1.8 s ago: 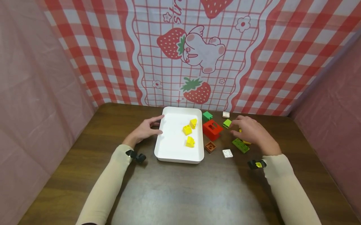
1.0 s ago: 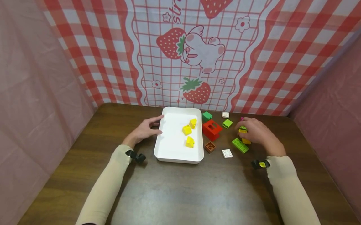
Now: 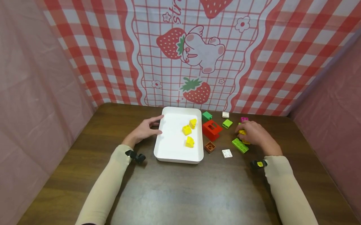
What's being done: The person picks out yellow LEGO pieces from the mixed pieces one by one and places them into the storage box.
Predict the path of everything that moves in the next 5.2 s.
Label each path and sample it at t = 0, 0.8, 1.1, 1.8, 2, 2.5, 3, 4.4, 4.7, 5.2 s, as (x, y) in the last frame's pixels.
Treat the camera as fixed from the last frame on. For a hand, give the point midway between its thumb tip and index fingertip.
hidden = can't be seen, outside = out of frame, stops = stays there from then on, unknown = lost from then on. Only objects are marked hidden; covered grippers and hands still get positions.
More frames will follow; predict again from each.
flat yellow square LEGO piece: (243, 133) (242, 132) (242, 132) (241, 133) (241, 133) (241, 133) (242, 132) (239, 123) (239, 120) (238, 118)
right hand: (239, 135) (240, 135) (239, 135) (238, 137) (239, 137) (238, 137) (238, 136) (237, 125) (237, 122) (237, 120)

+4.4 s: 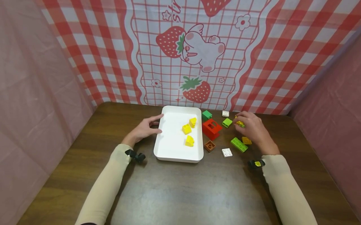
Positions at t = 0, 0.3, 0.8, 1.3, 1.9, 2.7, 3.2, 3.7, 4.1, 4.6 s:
flat yellow square LEGO piece: (239, 122) (239, 119) (238, 117) (237, 116) (235, 112) (229, 110) (224, 109) (218, 108) (212, 110) (202, 111)
right hand: (237, 124) (237, 121) (237, 119) (235, 119) (233, 115) (227, 113) (222, 111) (215, 111) (209, 111) (201, 114)

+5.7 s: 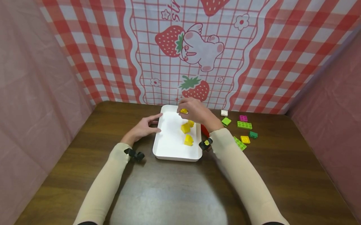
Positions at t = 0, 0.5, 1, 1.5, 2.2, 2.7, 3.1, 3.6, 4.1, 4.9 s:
flat yellow square LEGO piece: (184, 111) (181, 118) (177, 126) (176, 131) stops
right hand: (182, 115) (179, 122) (177, 131) (176, 136) (178, 139) (177, 139) (176, 137) (176, 133) (177, 133) (180, 136)

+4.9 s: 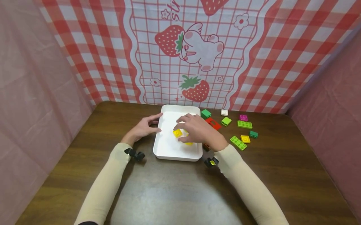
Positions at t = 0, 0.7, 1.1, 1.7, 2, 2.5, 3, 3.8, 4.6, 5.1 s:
right hand: (180, 135) (193, 138) (200, 139) (215, 134) (222, 133) (233, 132) (238, 131) (244, 140) (244, 142) (242, 144)

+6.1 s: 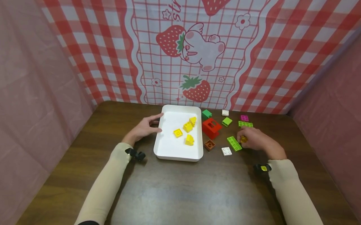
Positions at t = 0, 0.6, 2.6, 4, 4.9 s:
flat yellow square LEGO piece: (244, 139) (243, 138) (236, 122) (218, 114) (206, 110)
right hand: (243, 145) (243, 145) (233, 126) (217, 118) (204, 115)

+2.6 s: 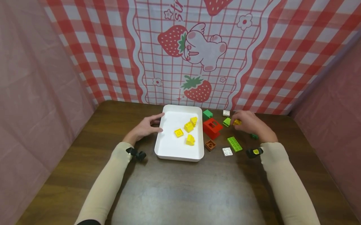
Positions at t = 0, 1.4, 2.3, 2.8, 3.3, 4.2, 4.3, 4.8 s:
flat yellow square LEGO piece: (237, 122) (220, 114) (207, 110) (198, 110) (190, 109) (181, 114) (181, 115) (181, 120)
right hand: (234, 126) (218, 118) (206, 115) (196, 115) (189, 114) (180, 118) (181, 119) (182, 125)

